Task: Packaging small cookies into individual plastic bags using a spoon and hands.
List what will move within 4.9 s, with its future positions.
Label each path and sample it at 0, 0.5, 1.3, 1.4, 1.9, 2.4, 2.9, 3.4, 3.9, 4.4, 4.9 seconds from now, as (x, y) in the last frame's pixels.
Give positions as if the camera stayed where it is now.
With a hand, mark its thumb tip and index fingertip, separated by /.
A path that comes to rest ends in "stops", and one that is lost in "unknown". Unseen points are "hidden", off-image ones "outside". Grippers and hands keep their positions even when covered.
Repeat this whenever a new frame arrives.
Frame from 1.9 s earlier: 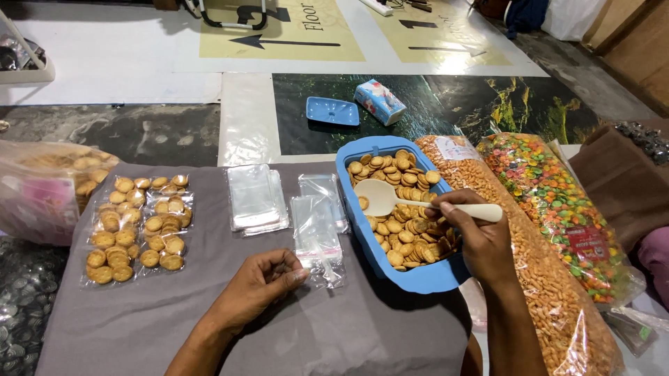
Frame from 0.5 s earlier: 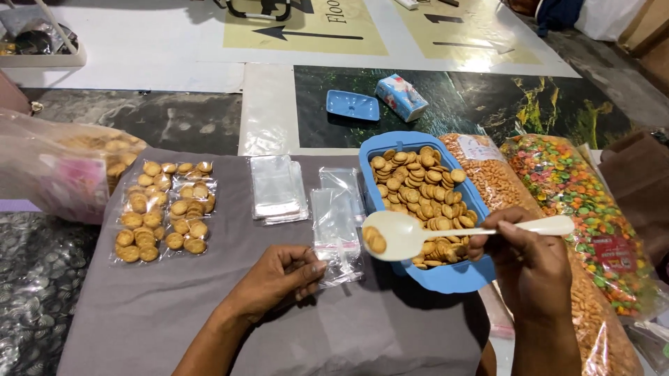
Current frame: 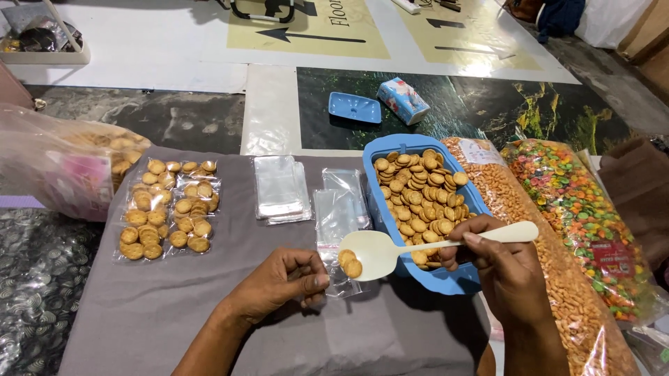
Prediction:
cream plastic spoon: (418, 248) (405, 259) (369, 255) (366, 256) (398, 243) (529, 218) (527, 241) (507, 241) (501, 235) (480, 220) (452, 206)
small clear plastic bag: (334, 282) (332, 289) (325, 294) (325, 294) (337, 286) (332, 278) stops
left hand: (327, 284)/(319, 287) (329, 286)/(323, 289) (332, 298)/(343, 277) (332, 296)/(343, 274) (333, 292)/(342, 266) (331, 287)/(338, 259) stops
right hand: (475, 236)/(454, 232) (461, 243)/(442, 242) (385, 255)/(382, 246) (379, 256)/(374, 248) (411, 245)/(408, 242) (555, 219)/(552, 211) (556, 243)/(539, 235) (532, 238)/(522, 235) (533, 229)/(522, 232) (504, 214)/(498, 210) (471, 200)/(468, 198)

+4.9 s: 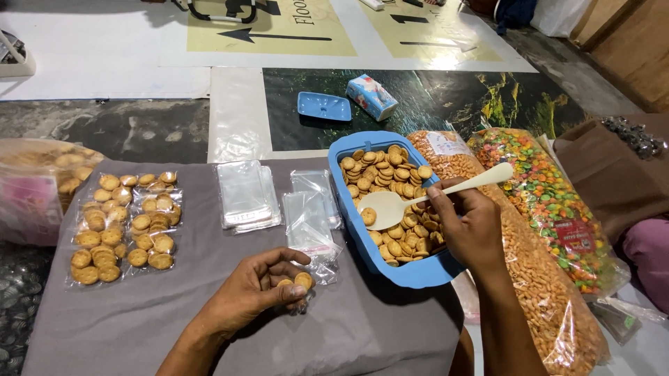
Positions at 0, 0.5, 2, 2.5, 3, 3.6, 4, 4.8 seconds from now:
cream plastic spoon: (416, 201) (423, 200) (371, 238) (359, 227) (452, 198) (447, 218) (438, 217) (437, 220)
small clear plastic bag: (300, 282) (300, 286) (302, 292) (298, 287) (275, 257) (282, 266) (287, 265) (290, 269)
left hand: (298, 289)/(306, 260) (299, 291)/(308, 264) (300, 299)/(312, 277) (303, 313)/(315, 278) (278, 259)/(282, 234) (280, 252)/(290, 238) (289, 270)/(296, 253) (291, 271)/(300, 254)
right hand: (433, 194)/(431, 191) (450, 188)/(439, 194) (395, 222)/(385, 223) (375, 225)/(368, 222) (480, 189)/(464, 189) (470, 200)/(457, 209) (464, 199)/(450, 205) (461, 202)/(449, 210)

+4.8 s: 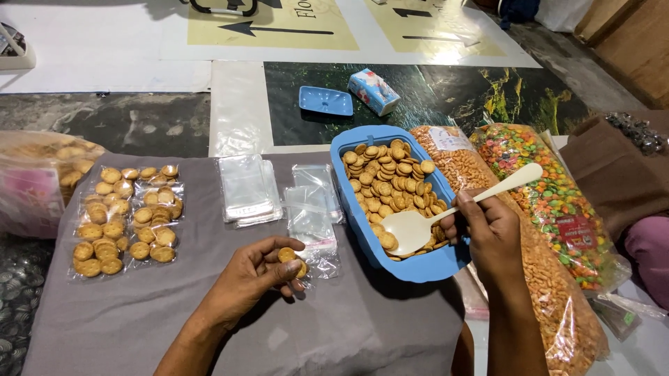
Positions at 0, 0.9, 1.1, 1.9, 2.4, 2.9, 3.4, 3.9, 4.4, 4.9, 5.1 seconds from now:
cream plastic spoon: (441, 215) (448, 209) (435, 211) (412, 215) (380, 236) (369, 247) (385, 238) (399, 216) (391, 224) (394, 228) (395, 229)
small clear plastic bag: (294, 263) (303, 282) (308, 294) (311, 289) (305, 288) (299, 288) (289, 285) (288, 286) (291, 284) (294, 289) (288, 289)
small round cookie: hidden hidden hidden hidden hidden hidden (323, 270) (335, 238) (331, 253) (310, 300) (287, 311)
left hand: (296, 265)/(304, 249) (306, 293)/(317, 270) (308, 309)/(326, 278) (307, 305)/(321, 278) (308, 287)/(315, 281) (307, 283)/(306, 279) (295, 267)/(305, 266) (306, 288)/(310, 274) (310, 298)/(313, 277) (307, 289)/(308, 288) (305, 280)/(307, 281)
right hand: (466, 197)/(453, 205) (479, 189)/(464, 194) (463, 187)/(450, 193) (437, 194)/(423, 196) (399, 218)/(389, 222) (389, 231)/(379, 230) (411, 219)/(399, 223) (425, 202)/(413, 205) (416, 209)/(404, 209) (418, 209)/(405, 211) (421, 210)/(410, 213)

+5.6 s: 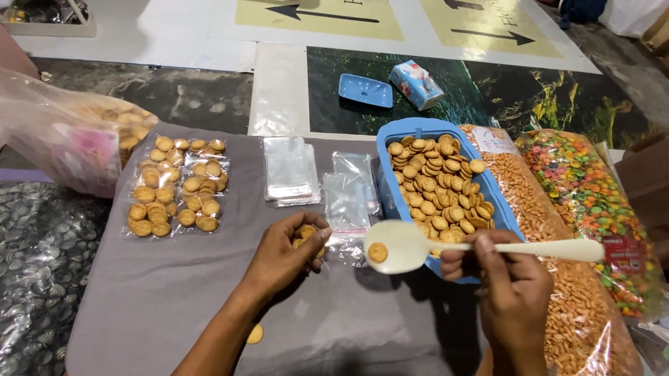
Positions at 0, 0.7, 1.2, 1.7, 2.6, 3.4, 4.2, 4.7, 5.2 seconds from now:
cream plastic spoon: (452, 247) (451, 214) (430, 229) (438, 223) (319, 325) (430, 287) (500, 182) (479, 183) (478, 185)
small clear plastic bag: (311, 240) (331, 268) (331, 268) (332, 267) (249, 268) (292, 279) (367, 211) (366, 220) (370, 219)
small round cookie: (254, 333) (254, 333) (254, 333) (254, 333) (249, 337) (361, 295) (453, 176) (429, 179) (395, 207)
left hand: (328, 236)/(327, 234) (344, 274)/(345, 268) (347, 274)/(347, 268) (347, 273)/(352, 262) (251, 267)/(261, 252) (309, 284)/(309, 258) (382, 215)/(381, 193) (380, 225)/(383, 201) (379, 225)/(384, 204)
right hand: (485, 244)/(469, 239) (483, 206)/(469, 206) (456, 220)/(444, 218) (466, 212)/(450, 214) (332, 320)/(330, 324) (479, 290)/(456, 281) (546, 180)/(530, 184) (519, 180)/(502, 184) (514, 181)/(493, 182)

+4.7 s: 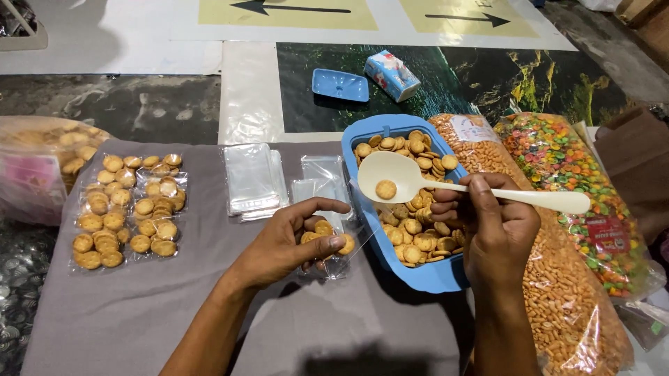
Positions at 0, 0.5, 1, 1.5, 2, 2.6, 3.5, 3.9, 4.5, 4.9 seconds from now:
cream plastic spoon: (444, 186) (441, 190) (519, 198) (515, 206) (460, 207) (454, 207) (465, 206) (492, 197) (461, 210) (497, 200)
small clear plastic bag: (326, 235) (331, 234) (336, 216) (333, 213) (325, 219) (331, 219) (327, 223) (341, 249) (349, 249) (339, 215)
small round cookie: (386, 189) (355, 220) (340, 207) hidden hidden hidden hidden hidden hidden hidden
left hand: (340, 242)/(346, 212) (339, 241)/(347, 214) (338, 235)/(344, 212) (336, 231)/(340, 204) (335, 230)/(334, 202) (339, 235)/(341, 204) (336, 234)/(338, 206) (352, 269)/(363, 232) (352, 276)/(365, 235) (341, 234)/(342, 200)
right hand: (485, 180)/(469, 185) (477, 185)/(457, 186) (559, 198)/(544, 195) (541, 201)/(531, 198) (485, 195)/(471, 206) (478, 201)/(468, 199) (485, 201)/(473, 202) (527, 195)/(511, 192) (485, 208)/(471, 205) (528, 202)/(512, 194)

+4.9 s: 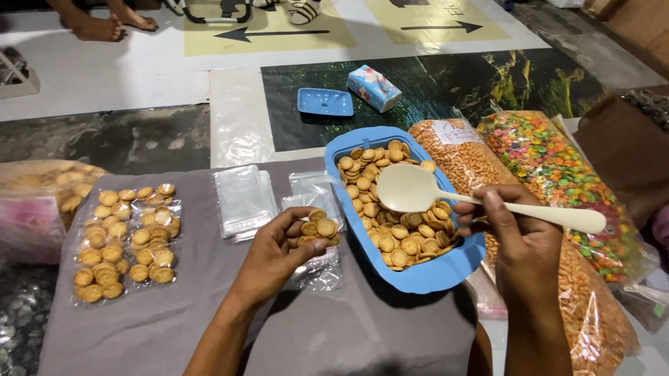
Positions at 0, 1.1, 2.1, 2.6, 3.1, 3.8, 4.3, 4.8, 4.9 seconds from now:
cream plastic spoon: (462, 198) (424, 240) (406, 251) stops
small clear plastic bag: (318, 228) (270, 216) (276, 237) (231, 242) (237, 244) (243, 256) stops
left hand: (321, 246)/(321, 213) (280, 219)/(279, 199) (273, 224)/(287, 215) (235, 242)/(243, 222) (223, 233)/(240, 233) (225, 242)/(234, 231) (230, 245)/(235, 237) (227, 251)/(236, 234) (218, 248)/(233, 237)
right hand: (492, 198)/(477, 192) (474, 287)/(488, 261) (316, 316)/(323, 278) (246, 222)/(243, 224) (250, 235)/(244, 229) (257, 243)/(249, 224) (260, 242)/(254, 225) (266, 243)/(255, 228) (274, 241)/(255, 235)

